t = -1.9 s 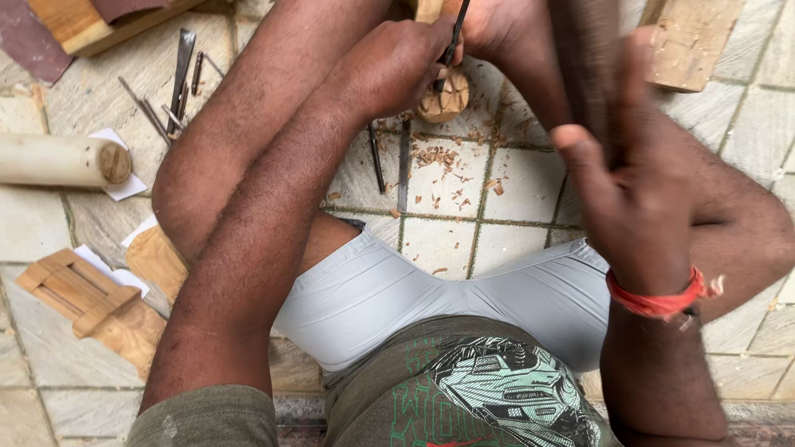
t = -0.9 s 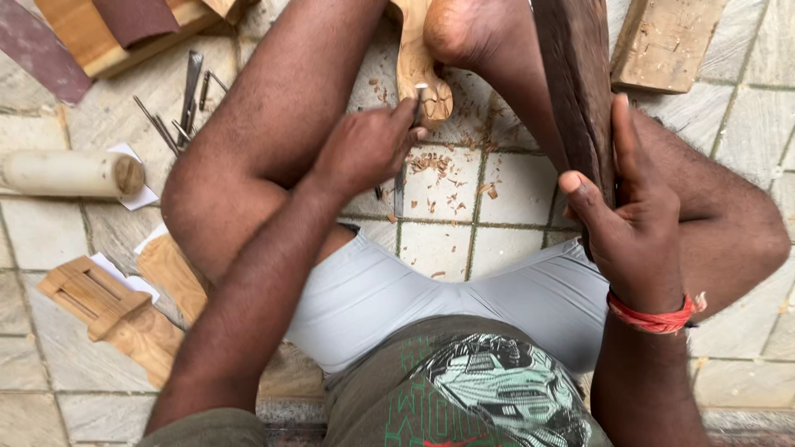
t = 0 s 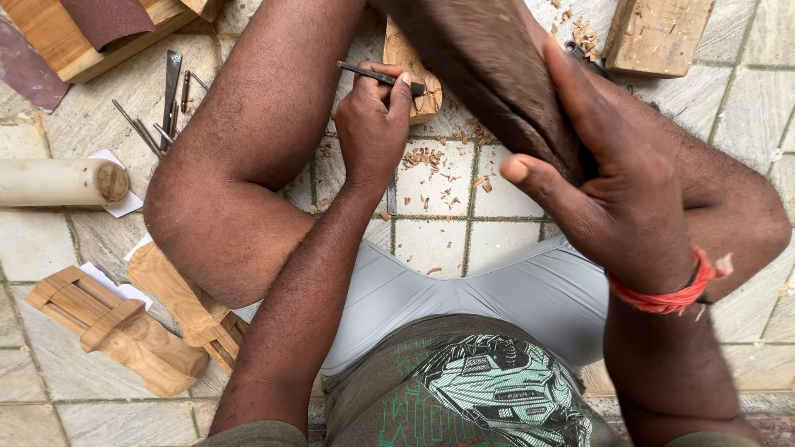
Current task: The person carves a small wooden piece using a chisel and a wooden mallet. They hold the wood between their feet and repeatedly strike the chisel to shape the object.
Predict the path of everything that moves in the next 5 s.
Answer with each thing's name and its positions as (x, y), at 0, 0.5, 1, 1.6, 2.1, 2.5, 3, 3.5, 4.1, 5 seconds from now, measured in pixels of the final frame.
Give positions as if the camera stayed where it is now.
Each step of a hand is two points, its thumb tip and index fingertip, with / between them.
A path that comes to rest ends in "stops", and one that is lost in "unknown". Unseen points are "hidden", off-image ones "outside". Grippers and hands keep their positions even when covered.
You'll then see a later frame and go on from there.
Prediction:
dark wooden mallet stick: (491, 68) (371, 68) (326, 59) (450, 79) (648, 60) (607, 67) (534, 70) (351, 89) (328, 97) (549, 59)
narrow dark metal chisel: (381, 77) hidden hidden hidden (349, 94) (359, 97) (367, 90) hidden hidden (388, 48)
left hand: (403, 80)/(396, 76) (402, 98)/(394, 103) (407, 112)/(395, 109) (426, 114)/(416, 112) (372, 86)/(367, 81) (383, 93)/(376, 87) (385, 90)/(377, 85) (384, 111)/(377, 100) (396, 112)/(393, 115) (388, 75)/(389, 60)
right hand: (506, 169)/(564, 52) (452, 136)/(426, 50) (455, 149)/(442, 43) (501, 153)/(515, 70) (619, 105)/(653, 50) (582, 113)/(621, 56) (532, 181)/(615, 86) (446, 159)/(434, 70) (464, 175)/(462, 106) (540, 177)/(589, 107)

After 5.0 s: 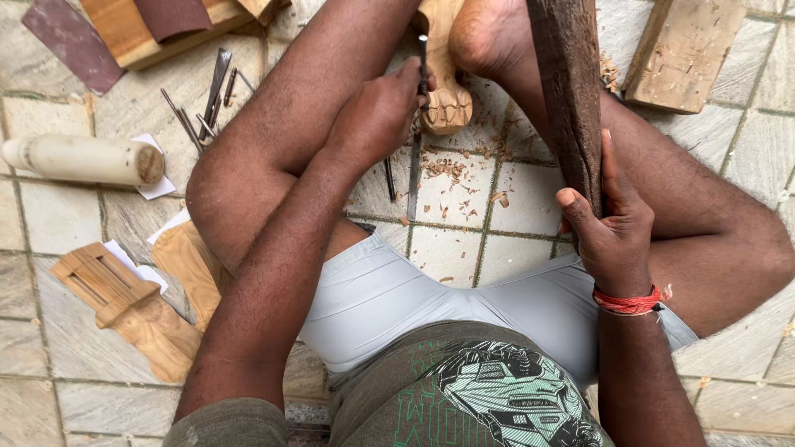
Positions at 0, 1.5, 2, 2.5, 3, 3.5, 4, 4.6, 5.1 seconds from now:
dark wooden mallet stick: (571, 87) (462, 68) (467, 74) (511, 73) (678, 96) (676, 131) (665, 120) (644, 108) (643, 112)
narrow dark metal chisel: (422, 68) (407, 87) (406, 81) (411, 113) (360, 154) (353, 177) stops
thin black rod-like chisel: (390, 178) (390, 178) (390, 178) (390, 178) (390, 178) (398, 187) (393, 178) (361, 176) (361, 176)
left hand: (420, 92)/(422, 79) (409, 99)/(424, 75) (416, 103)/(417, 82) (412, 124)/(407, 111) (362, 168)/(357, 166) (404, 173)/(383, 171) (398, 178)/(383, 176) (416, 192)/(404, 195) (414, 181)/(403, 149)
right hand: (558, 193)/(606, 132) (506, 169)/(540, 104) (498, 172)/(523, 90) (540, 178)/(578, 95) (651, 167)/(681, 108) (649, 207)/(684, 131) (633, 193)/(671, 116) (623, 174)/(649, 112) (622, 168)/(651, 111)

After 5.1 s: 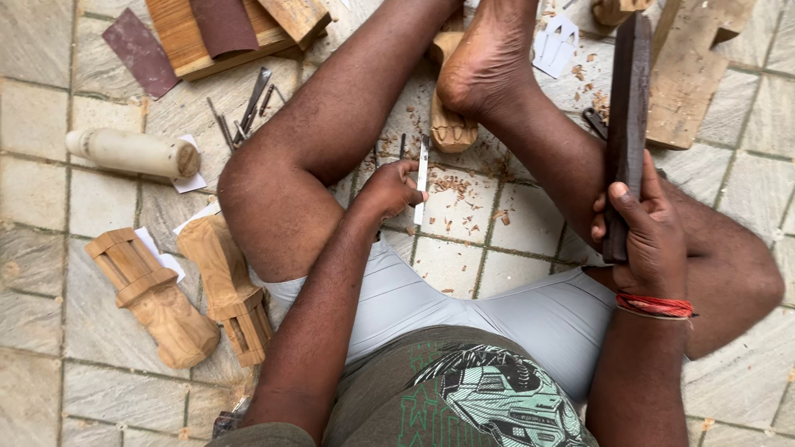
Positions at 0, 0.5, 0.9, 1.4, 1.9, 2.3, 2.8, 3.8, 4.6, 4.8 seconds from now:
dark wooden mallet stick: (626, 134) (615, 132) (573, 103) (485, 84) (500, 74) (479, 87) (527, 91) (518, 97) (558, 100) (422, 75)
wide flat steel chisel: (422, 181) (416, 156) (429, 87) (433, 89) (443, 86) (444, 97) (442, 99) (438, 106) (411, 104) hidden
left hand: (426, 198)/(417, 171) (424, 173)/(421, 165) (435, 104)/(434, 93) (440, 109)/(435, 93) (442, 113)/(439, 95) (442, 116)/(445, 95) (436, 120)/(441, 98) (434, 128)/(436, 115) (424, 110)/(420, 108) (422, 123)/(407, 143)
right hand: (609, 179)/(634, 136) (599, 189)/(628, 141) (568, 195)/(607, 133) (522, 167)/(530, 82) (497, 144)/(527, 60) (496, 161)/(519, 79) (518, 174)/(565, 104) (517, 197)/(570, 134) (538, 180)/(587, 101) (512, 144)/(513, 70)

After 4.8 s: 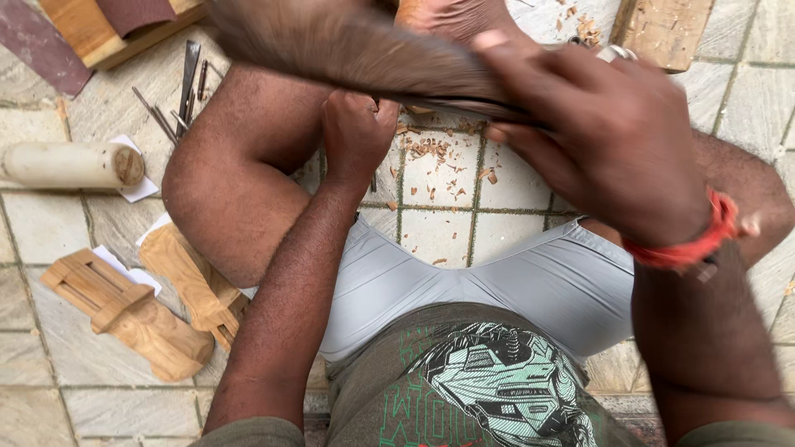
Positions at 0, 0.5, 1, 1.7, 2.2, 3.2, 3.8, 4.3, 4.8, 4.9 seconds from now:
dark wooden mallet stick: (373, 60) (351, 68) (397, 106) (545, 76) (412, 57) (556, 92) (566, 86) (569, 65) (617, 73) (624, 79)
wide flat steel chisel: hidden hidden hidden (370, 95) (375, 93) (385, 88) (415, 60) (442, 64) (441, 72) (440, 74)
left hand: (389, 90)/(375, 117) (399, 101)/(389, 111) (411, 102)/(404, 91) (385, 91)/(383, 85) (389, 109)/(377, 131) (404, 95)/(394, 82) (418, 77)/(409, 54) (433, 66)/(434, 53) (440, 65)/(443, 60) (432, 66)/(436, 59)
right hand: (498, 137)/(494, 44) (472, 137)/(451, 62) (480, 152)/(452, 94) (550, 146)/(599, 72) (515, 160)/(567, 66) (573, 165)/(619, 103) (575, 157)/(617, 94) (569, 113)/(602, 49) (615, 135)/(658, 76) (622, 135)/(666, 77)

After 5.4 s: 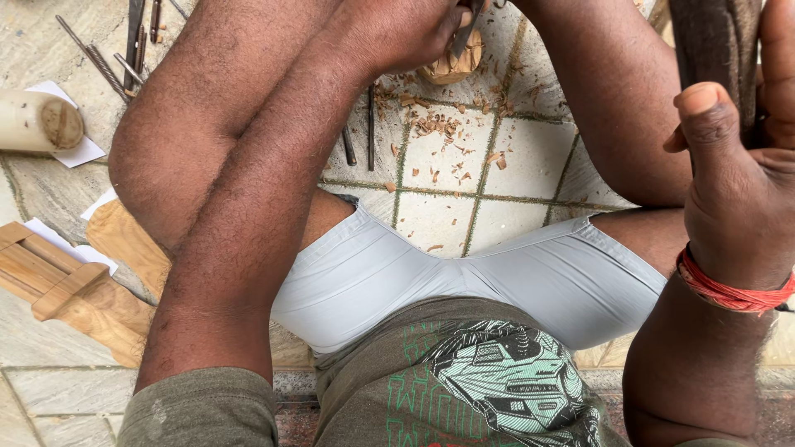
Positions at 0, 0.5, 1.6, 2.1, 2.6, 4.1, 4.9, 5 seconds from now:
dark wooden mallet stick: (717, 50) (718, 48) (560, 21) (564, 33) (662, 38) outside outside outside
wide flat steel chisel: (466, 27) hidden (470, 34) (475, 28) (412, 3) hidden hidden hidden
right hand: (695, 121)/(763, 50) (669, 123)/(749, 36) (580, 145)/(662, 78) (582, 168)/(664, 105) (634, 161)/(711, 98) (580, 122)/(639, 12) (609, 150)/(699, 51) (614, 154)/(711, 55)

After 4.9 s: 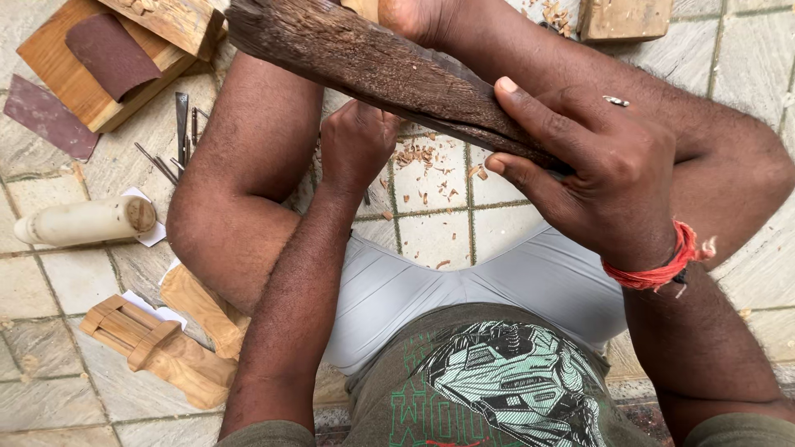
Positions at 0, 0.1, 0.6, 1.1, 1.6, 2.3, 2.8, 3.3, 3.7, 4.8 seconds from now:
dark wooden mallet stick: (391, 75) (378, 75) (388, 112) (545, 65) (598, 71) (542, 55) (544, 57) (517, 74) (557, 75) (562, 31)
wide flat steel chisel: hidden hidden hidden (367, 89) (419, 49) (429, 58) (432, 60) (436, 64) (427, 54) (442, 159)
left hand: (390, 107)/(376, 98) (394, 110)/(377, 107) (398, 115)/(390, 104) (395, 88)/(394, 82) (418, 67)/(414, 40) (426, 69)/(423, 45) (424, 73)/(427, 45) (421, 78)/(424, 63) (425, 78)/(419, 67) (410, 177)/(424, 171)
right hand: (486, 165)/(502, 89) (489, 168)/(507, 90) (472, 162)/(460, 100) (559, 138)/(594, 76) (602, 133)/(641, 79) (561, 109)/(594, 40) (534, 120)/(576, 43) (524, 144)/(566, 69) (546, 153)/(607, 76) (550, 134)/(602, 71)

